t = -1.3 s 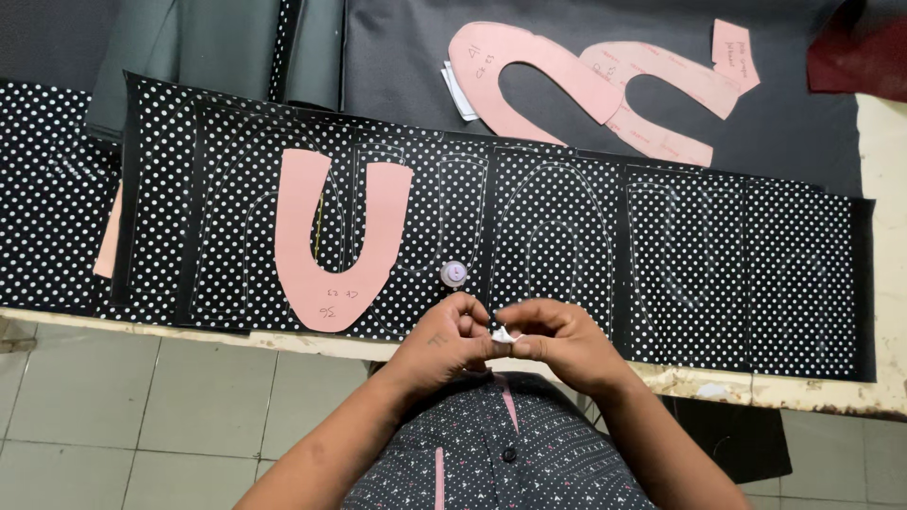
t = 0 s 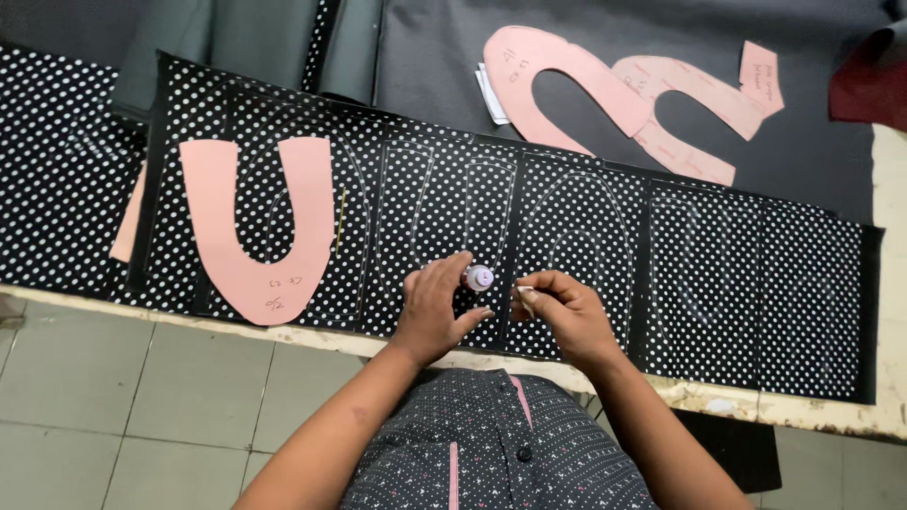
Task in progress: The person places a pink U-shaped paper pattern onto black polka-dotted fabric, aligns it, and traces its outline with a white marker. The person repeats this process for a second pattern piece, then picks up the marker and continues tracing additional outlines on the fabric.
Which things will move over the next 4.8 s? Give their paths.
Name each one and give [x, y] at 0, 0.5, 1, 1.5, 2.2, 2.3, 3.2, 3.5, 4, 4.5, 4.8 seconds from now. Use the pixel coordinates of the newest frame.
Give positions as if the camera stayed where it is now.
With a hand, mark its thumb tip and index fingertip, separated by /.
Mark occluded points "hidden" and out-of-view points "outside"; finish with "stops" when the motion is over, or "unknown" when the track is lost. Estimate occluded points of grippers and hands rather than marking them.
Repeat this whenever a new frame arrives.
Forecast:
small bottle with red label and white cap: [478, 278] [484, 295] [467, 297] [460, 292] [459, 291] [459, 291] [443, 298] [422, 294] [375, 241] stops
small white wad of cloth: [526, 292] [516, 298] [498, 298] [491, 303] [486, 303] [486, 303] [471, 299] [454, 301] [487, 274] [474, 247] [471, 245]
left hand: [488, 316]/[467, 258] [490, 311]/[485, 276] [473, 314]/[477, 278] [455, 297]/[469, 282] [449, 298]/[470, 285] [447, 298]/[469, 285] [442, 316]/[448, 280] [430, 317]/[427, 278] [400, 258]/[384, 234] [395, 254]/[372, 223] [396, 254]/[372, 224]
right hand: [530, 291]/[520, 283] [523, 304]/[514, 293] [505, 308]/[500, 299] [494, 306]/[485, 303] [487, 303]/[477, 300] [487, 302]/[476, 301] [474, 301]/[463, 292] [457, 306]/[449, 300] [489, 283]/[490, 277] [478, 252]/[479, 248] [475, 250]/[476, 245]

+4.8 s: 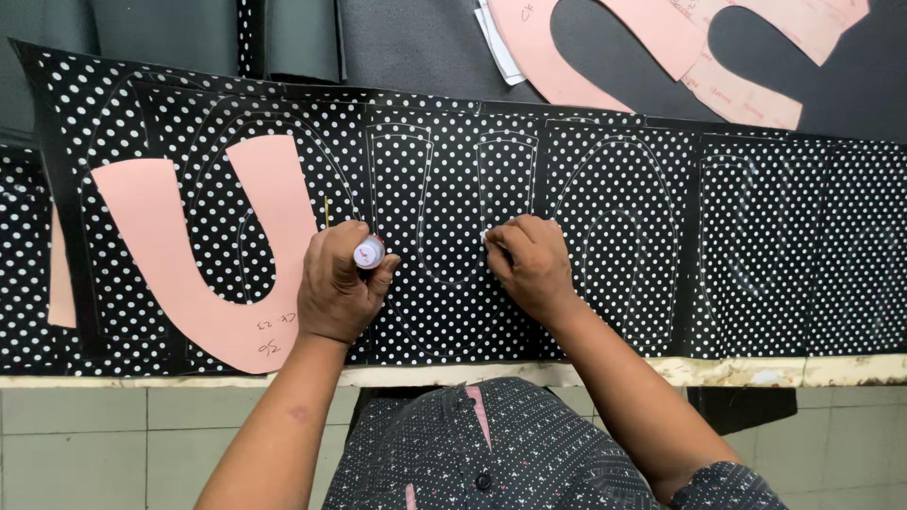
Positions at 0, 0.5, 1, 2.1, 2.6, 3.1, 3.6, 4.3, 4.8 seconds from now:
small bottle with red label and white cap: [368, 254] [370, 254] [370, 253] [369, 253] [368, 252] [398, 262] [448, 302] [442, 275] [434, 270]
small white wad of cloth: [486, 237] [491, 231] [491, 226] [486, 223] [498, 221] [525, 261] [483, 283] [475, 277] [461, 281]
left hand: [398, 258]/[364, 230] [400, 259]/[365, 231] [399, 257]/[364, 229] [399, 256]/[363, 229] [398, 256]/[363, 230] [412, 272]/[395, 238] [442, 323]/[448, 279] [430, 292]/[454, 257] [411, 285]/[453, 258]
right hand: [490, 241]/[493, 237] [496, 239]/[496, 237] [495, 232]/[494, 222] [493, 231]/[492, 228] [511, 225]/[507, 218] [527, 263]/[517, 254] [502, 292]/[485, 276] [484, 288]/[475, 277] [471, 285]/[459, 275]

